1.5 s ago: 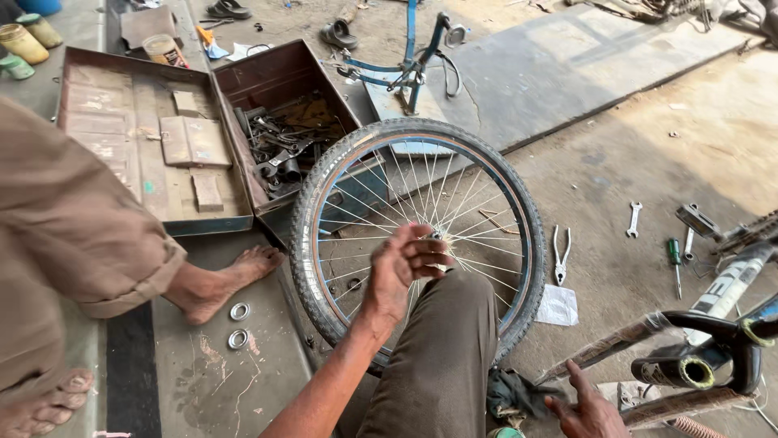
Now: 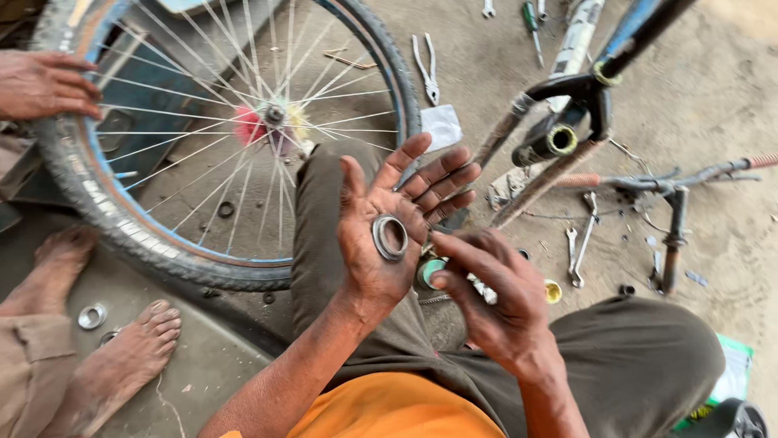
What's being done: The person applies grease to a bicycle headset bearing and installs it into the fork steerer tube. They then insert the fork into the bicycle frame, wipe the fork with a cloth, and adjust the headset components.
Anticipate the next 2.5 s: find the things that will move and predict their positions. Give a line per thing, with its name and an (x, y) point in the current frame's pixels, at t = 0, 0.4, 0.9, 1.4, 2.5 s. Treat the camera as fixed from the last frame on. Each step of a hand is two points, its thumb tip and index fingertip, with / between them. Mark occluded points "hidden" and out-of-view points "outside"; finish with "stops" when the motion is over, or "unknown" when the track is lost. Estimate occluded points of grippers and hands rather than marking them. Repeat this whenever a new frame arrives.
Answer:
metal headset bearing ring: (389, 237) (482, 240) (486, 246) (493, 249) (495, 180)
left hand: (339, 162)/(427, 138) (440, 182)/(484, 181) (483, 244)/(488, 227) (484, 249)/(490, 235) (478, 77)/(463, 84)
right hand: (440, 278)/(446, 242) (501, 258)/(483, 247) (501, 254)/(488, 247) (502, 252)/(507, 228) (503, 181)/(511, 177)

